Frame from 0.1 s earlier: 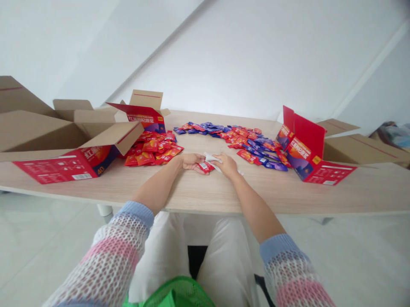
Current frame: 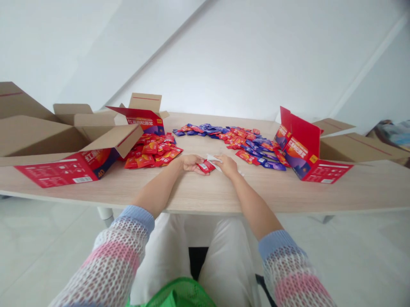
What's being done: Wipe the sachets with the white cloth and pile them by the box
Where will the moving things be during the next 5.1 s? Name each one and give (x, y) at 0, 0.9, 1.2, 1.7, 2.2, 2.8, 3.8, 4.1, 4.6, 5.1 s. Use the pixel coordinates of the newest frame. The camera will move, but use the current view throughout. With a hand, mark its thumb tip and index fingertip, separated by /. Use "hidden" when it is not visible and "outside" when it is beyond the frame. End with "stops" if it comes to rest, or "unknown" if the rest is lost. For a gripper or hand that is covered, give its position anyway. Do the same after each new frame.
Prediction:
white cloth: (213, 160) (206, 161) (224, 163) (204, 164) (217, 160) (208, 164) (205, 164) (213, 160) stops
left hand: (206, 164)/(210, 165) (206, 166)/(211, 164) (204, 160)/(211, 158) (206, 163)/(212, 161) (204, 162)/(210, 161) (204, 166)/(211, 160) (207, 168)/(212, 162) (204, 169)/(212, 163) (205, 172)/(212, 165) (204, 175)/(214, 169)
right hand: (213, 161)/(214, 157) (211, 164)/(205, 156) (223, 160)/(222, 155) (208, 166)/(202, 160) (218, 162)/(218, 157) (206, 166)/(205, 160) (207, 168)/(204, 161) (213, 162)/(213, 156) (215, 160)/(214, 155) (218, 163)/(215, 158)

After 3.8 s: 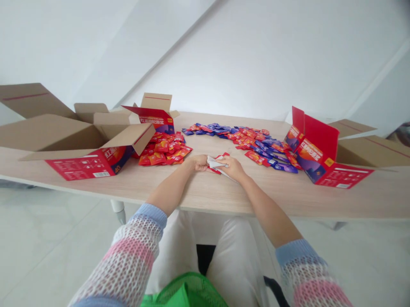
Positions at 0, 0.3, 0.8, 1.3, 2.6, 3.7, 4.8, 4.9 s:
white cloth: (215, 164) (223, 160) (226, 160) (225, 160) (219, 170) (219, 163) (222, 160) (227, 158)
right hand: (217, 167)/(213, 161) (222, 161)/(223, 156) (225, 160)/(224, 154) (227, 163)/(224, 158) (220, 173)/(214, 173) (221, 166)/(219, 160) (223, 163)/(222, 159) (228, 162)/(229, 158)

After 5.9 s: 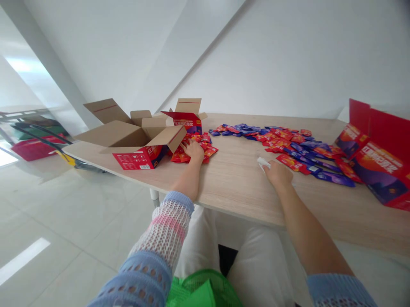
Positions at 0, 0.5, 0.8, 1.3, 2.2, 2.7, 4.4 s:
white cloth: (263, 163) (264, 164) (263, 163) (264, 163) (276, 153) (291, 156) (243, 162)
red sachet: (290, 163) (290, 163) (290, 163) (290, 163) hidden hidden (245, 169)
left hand: (198, 145)/(196, 141) (208, 147)/(199, 141) (212, 146)/(204, 136) (216, 146)/(212, 134) (240, 161)/(241, 157) (239, 162)/(240, 156) (237, 174)/(241, 163)
right hand: (264, 166)/(268, 165) (265, 166)/(268, 164) (264, 166)/(268, 164) (265, 166)/(268, 164) (290, 149)/(295, 145) (292, 163)/(303, 159) (243, 169)/(244, 167)

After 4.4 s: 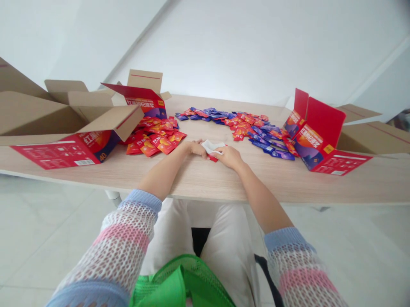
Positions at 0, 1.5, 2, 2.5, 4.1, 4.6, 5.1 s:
white cloth: (212, 148) (215, 146) (228, 143) (217, 149) (227, 141) (233, 140) (214, 152)
left hand: (207, 160)/(210, 148) (211, 160)/(213, 146) (209, 155)/(213, 147) (209, 159)/(212, 144) (217, 160)/(215, 146) (209, 167)/(215, 144) unknown
right hand: (212, 154)/(213, 152) (217, 152)/(216, 148) (230, 146)/(229, 144) (221, 155)/(217, 151) (231, 146)/(230, 145) (234, 137)/(232, 131) (215, 157)/(211, 154)

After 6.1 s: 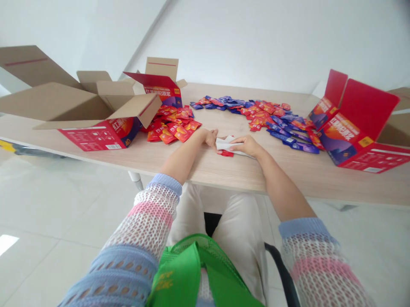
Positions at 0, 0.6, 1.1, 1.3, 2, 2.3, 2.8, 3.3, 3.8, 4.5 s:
white cloth: (227, 145) (240, 132) (225, 143) (230, 138) (228, 140) (230, 150) (246, 139) (226, 142) (248, 136) (232, 139)
right hand: (229, 150)/(228, 145) (241, 132)/(242, 129) (226, 148)/(224, 143) (230, 143)/(231, 138) (231, 147)/(226, 144) (239, 157)/(231, 156) (253, 143)/(246, 138) (234, 145)/(226, 144) (251, 139)/(247, 133) (236, 144)/(230, 138)

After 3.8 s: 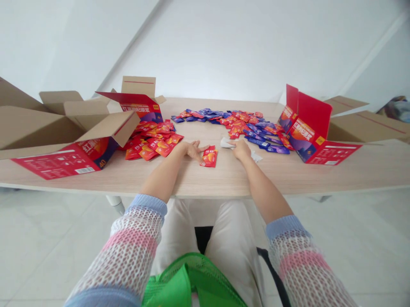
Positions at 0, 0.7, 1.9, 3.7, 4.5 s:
white cloth: (229, 144) (215, 148) (220, 145) (207, 156) (215, 145)
right hand: (232, 147)/(228, 142) (219, 153)/(213, 148) (226, 150)/(218, 144) (214, 156)/(207, 156) (222, 146)/(213, 146)

